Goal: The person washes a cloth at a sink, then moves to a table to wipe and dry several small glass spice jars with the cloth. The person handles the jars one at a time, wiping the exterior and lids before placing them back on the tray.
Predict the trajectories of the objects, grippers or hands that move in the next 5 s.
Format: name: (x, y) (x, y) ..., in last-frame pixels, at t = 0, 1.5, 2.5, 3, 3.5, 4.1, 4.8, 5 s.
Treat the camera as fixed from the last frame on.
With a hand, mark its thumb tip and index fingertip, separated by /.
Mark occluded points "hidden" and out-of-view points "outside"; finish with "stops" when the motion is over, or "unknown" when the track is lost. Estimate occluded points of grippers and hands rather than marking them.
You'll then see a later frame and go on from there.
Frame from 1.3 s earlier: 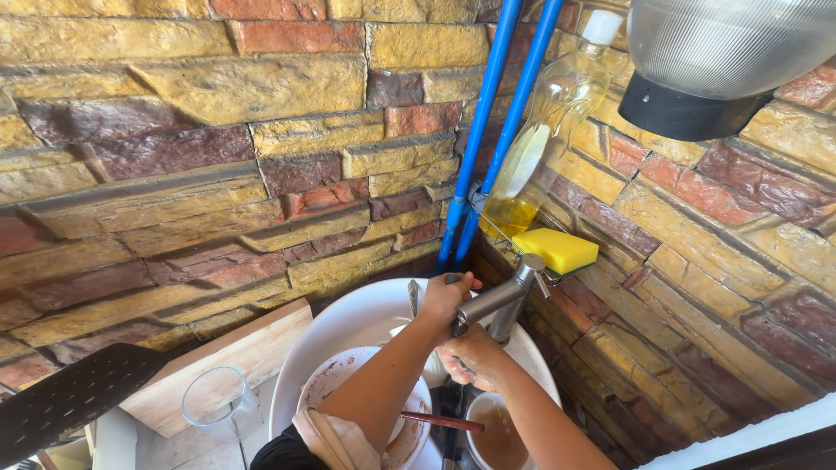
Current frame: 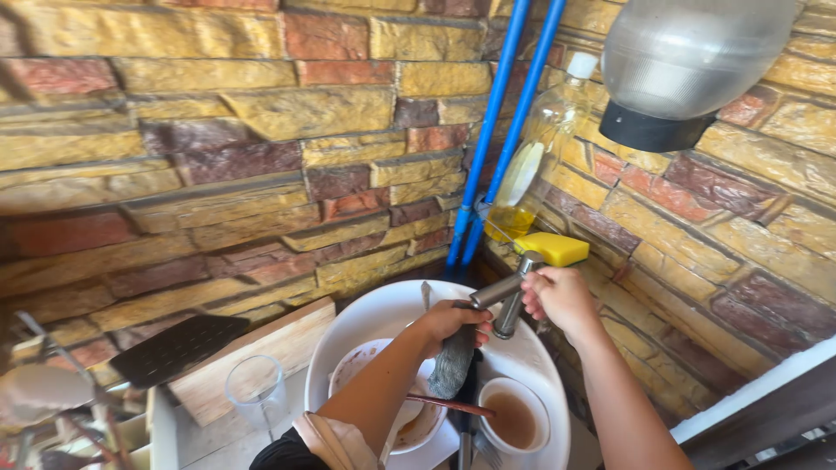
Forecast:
dark gray cloth: (453, 358) (451, 265) (220, 433) hidden hidden hidden hidden hidden
left hand: (486, 314)/(491, 316) (468, 254)/(467, 278) (194, 404)/(175, 378) unknown
right hand: (532, 276)/(527, 288) (418, 316)/(423, 307) (229, 415)/(206, 416) unknown

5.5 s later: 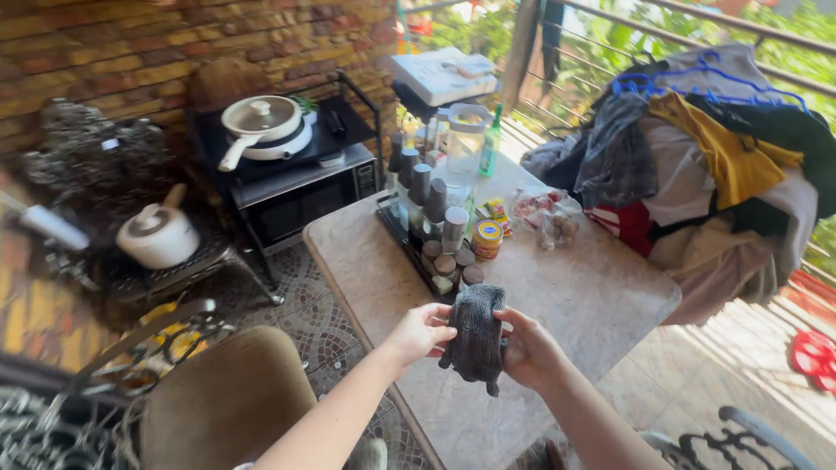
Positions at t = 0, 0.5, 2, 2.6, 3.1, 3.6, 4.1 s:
dark gray cloth: (475, 336) (460, 355) (407, 327) stops
small glass spice jar with pale yellow granules: (444, 274) (444, 274) (468, 285) (426, 290) (411, 296) (410, 292) (409, 287)
round dark brown jar lid: (444, 264) (444, 264) (475, 276) (434, 278) (425, 286) (434, 282) (424, 300)
left hand: (454, 332)/(458, 317) (449, 347)/(461, 340) (433, 323)/(438, 315) (430, 318)/(439, 292) (414, 324)/(429, 303) (416, 317)/(438, 293) (411, 315)/(434, 290)
right hand: (499, 311)/(483, 314) (484, 346)/(475, 348) (472, 282)/(501, 278) (428, 286)/(460, 287) (422, 303)/(445, 283) (437, 304)/(459, 279) (424, 319)/(448, 297)

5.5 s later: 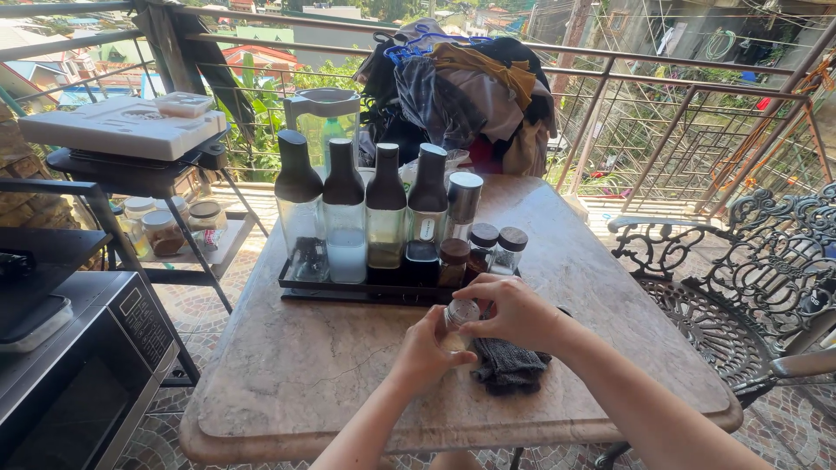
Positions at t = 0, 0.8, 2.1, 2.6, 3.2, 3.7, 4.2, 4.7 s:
dark gray cloth: (509, 364) (509, 364) (497, 355) (465, 352) (480, 321) (472, 377) (475, 331) (473, 373)
small glass spice jar with pale yellow granules: (458, 329) (463, 334) (439, 321) (452, 321) (460, 318) (464, 326) (458, 308) (461, 319)
left hand: (480, 359)/(455, 322) (479, 363)/(455, 332) (468, 333)/(446, 304) (432, 291)/(470, 307) (453, 292)/(477, 303) (439, 293)/(478, 313) (439, 290)/(450, 293) (453, 295)/(469, 301)
right hand: (465, 334)/(455, 296) (482, 330)/(464, 301) (484, 352)/(489, 312) (475, 349)/(477, 321) (480, 338)/(488, 305) (497, 333)/(479, 327) (473, 345)/(480, 308) (495, 315)/(480, 306)

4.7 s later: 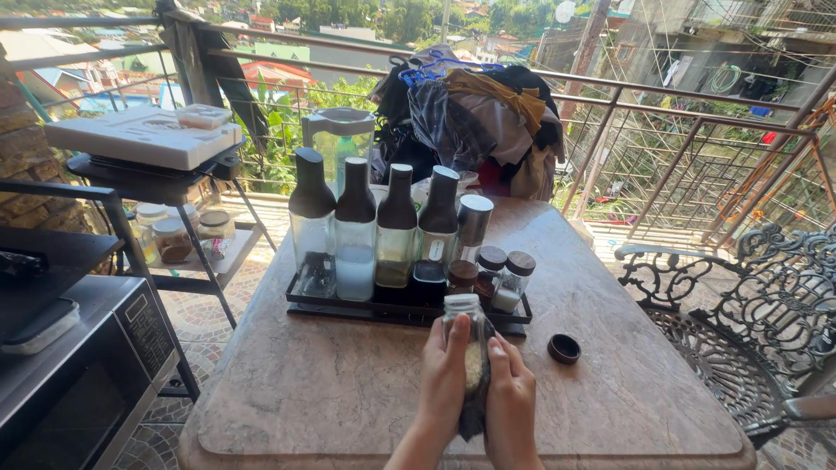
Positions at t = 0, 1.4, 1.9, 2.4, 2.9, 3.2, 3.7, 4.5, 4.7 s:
dark gray cloth: (475, 398) (500, 399) (489, 384) (500, 382) (470, 427) (473, 431) (484, 430) (473, 411) (480, 415)
small glass spice jar with pale yellow granules: (465, 342) (452, 364) (464, 355) (467, 358) (467, 357) (465, 359) (466, 353) (459, 337) (464, 344)
left hand: (459, 317)/(474, 323) (459, 346)/(465, 343) (487, 367)/(477, 338) (488, 366)/(486, 344) (481, 345)/(482, 333) (478, 346)/(482, 337) (466, 329)/(479, 323) (479, 336)/(479, 324) (490, 344)/(479, 322)
right hand: (500, 340)/(485, 329) (506, 371)/(495, 346) (477, 366)/(479, 350) (499, 357)/(500, 342) (500, 345)/(475, 337) (502, 342)/(469, 350) (514, 360)/(485, 361) (486, 321)/(477, 326) (493, 314)/(464, 327)

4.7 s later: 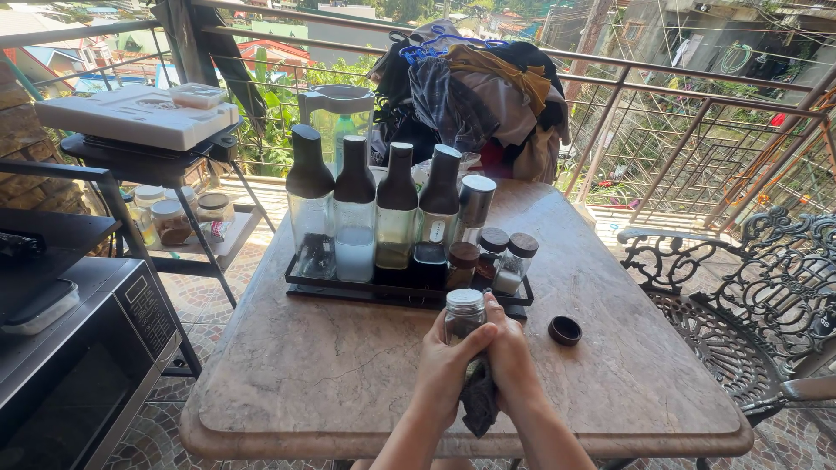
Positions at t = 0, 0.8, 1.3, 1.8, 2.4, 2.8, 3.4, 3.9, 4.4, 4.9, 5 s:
dark gray cloth: (479, 396) (483, 354) (485, 360) (465, 289) (456, 351) (451, 366) (462, 327) (523, 379) stops
small glass spice jar with pale yellow granules: (465, 326) (456, 322) (463, 320) (454, 279) (449, 279) (443, 293) (437, 296) (463, 296) (573, 279) (557, 279) (553, 278)
left hand: (490, 326)/(480, 305) (454, 302)/(454, 311) (465, 299)/(472, 307) (448, 262)/(473, 282) (428, 243)/(461, 255) (415, 258)/(443, 279) (443, 275)/(448, 290) (477, 281)/(474, 290) (566, 297)/(529, 263) (559, 373)/(555, 333) (549, 382)/(545, 343)
right hand: (494, 296)/(465, 309) (471, 328)/(474, 334) (493, 311)/(475, 308) (465, 301)/(479, 264) (477, 271)/(449, 279) (462, 296)/(444, 307) (460, 333)/(458, 314) (500, 346)/(512, 314) (555, 306)/(554, 276) (537, 299)/(534, 271) (532, 297)/(529, 269)

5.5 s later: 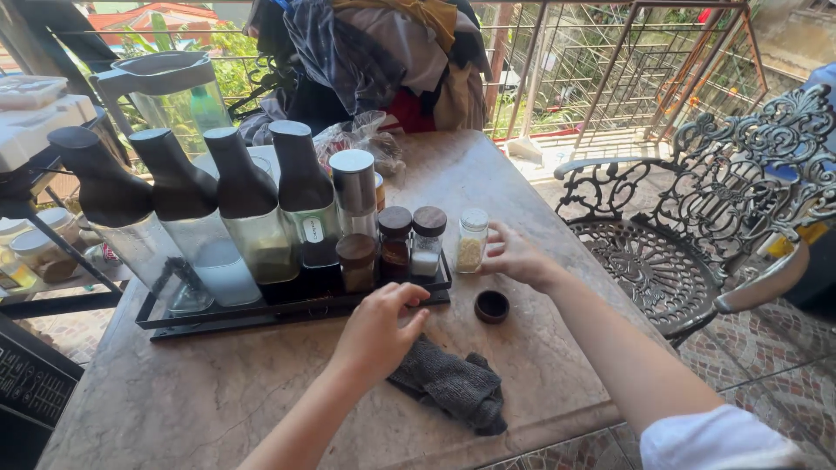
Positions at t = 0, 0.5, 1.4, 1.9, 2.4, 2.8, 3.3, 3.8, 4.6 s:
left hand: (426, 312)/(424, 297) (479, 182)/(485, 160) outside outside outside outside outside outside outside
right hand: (472, 264)/(474, 220) (549, 181)/(553, 160) outside outside outside outside outside outside outside

